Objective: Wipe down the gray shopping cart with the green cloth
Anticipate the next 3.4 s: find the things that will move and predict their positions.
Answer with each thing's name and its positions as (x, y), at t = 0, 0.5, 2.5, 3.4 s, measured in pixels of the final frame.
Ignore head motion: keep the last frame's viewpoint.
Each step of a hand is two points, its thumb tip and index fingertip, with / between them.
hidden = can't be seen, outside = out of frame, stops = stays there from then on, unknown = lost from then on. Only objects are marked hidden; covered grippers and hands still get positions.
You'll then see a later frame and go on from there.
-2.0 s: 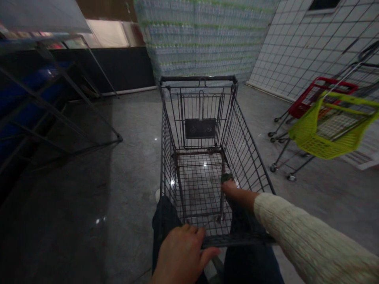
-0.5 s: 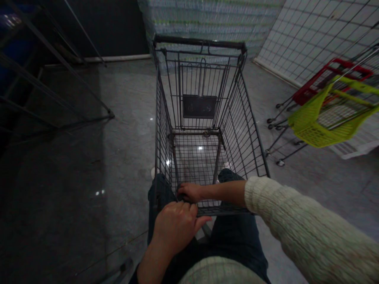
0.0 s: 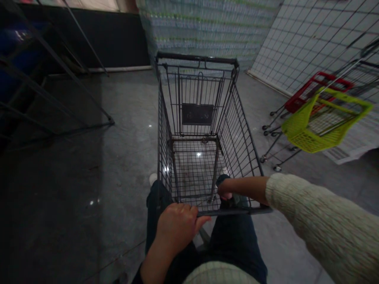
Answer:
green cloth: (193, 183) (206, 166) (183, 145) hidden
gray shopping cart: (200, 138) (207, 140) (206, 125) (208, 134)
left hand: (206, 217)/(192, 218) (208, 207)/(204, 189) (190, 147)/(190, 143) (184, 158)/(184, 156)

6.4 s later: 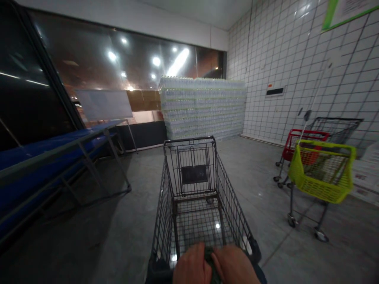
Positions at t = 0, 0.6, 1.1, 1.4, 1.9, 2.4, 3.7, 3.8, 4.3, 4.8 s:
right hand: (216, 255)/(214, 259) (216, 242)/(211, 221) (215, 195)/(217, 199) (212, 194)/(213, 198) (211, 196)/(212, 199) (211, 196)/(211, 199) (211, 200)/(209, 202) (210, 201)/(209, 203) (211, 204)/(208, 206) (212, 206)/(210, 208)

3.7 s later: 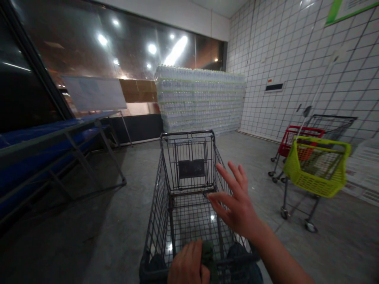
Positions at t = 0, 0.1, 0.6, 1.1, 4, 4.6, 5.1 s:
green cloth: (207, 255) (207, 255) (207, 255) (207, 254) hidden hidden (193, 246)

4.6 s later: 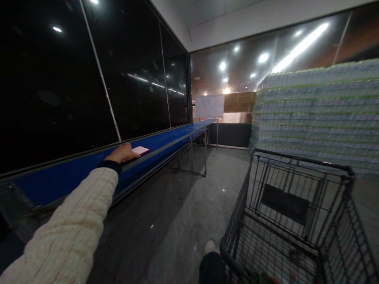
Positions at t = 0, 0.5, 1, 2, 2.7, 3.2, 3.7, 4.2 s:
smartphone in red case: (139, 151) (171, 151) (250, 225) (266, 236) (267, 238) (272, 238) stops
left hand: (141, 156)/(132, 149) (173, 159)/(163, 149) (254, 227)/(238, 211) (266, 244)/(260, 227) (264, 239)/(260, 228) (264, 249)/(263, 228) (275, 254)/(266, 230) (266, 251)/(265, 228)

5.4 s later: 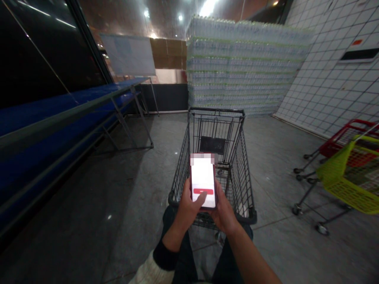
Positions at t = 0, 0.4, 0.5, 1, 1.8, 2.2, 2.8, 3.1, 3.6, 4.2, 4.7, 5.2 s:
left hand: (206, 191)/(198, 180) (205, 190)/(198, 179) (205, 190)/(198, 180) (200, 179)/(197, 174) (198, 170)/(197, 169) (204, 179)/(200, 172) (210, 183)/(200, 174) (208, 183)/(200, 175) (199, 185)/(198, 172) stops

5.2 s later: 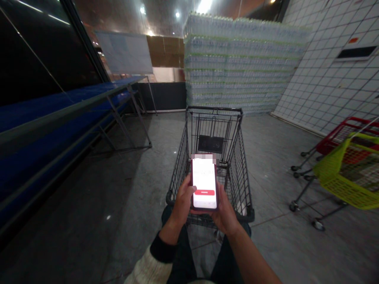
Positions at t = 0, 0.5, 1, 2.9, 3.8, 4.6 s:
green cloth: hidden hidden hidden (206, 208) hidden (207, 174)
gray shopping cart: (216, 166) (216, 166) (216, 166) (216, 166) (205, 158) (210, 158)
left hand: (196, 187)/(198, 173) (208, 190)/(194, 173) (211, 190)/(194, 172) unknown
right hand: (219, 184)/(206, 177) (219, 184)/(208, 177) (216, 187)/(207, 176) (224, 182)/(220, 177) unknown

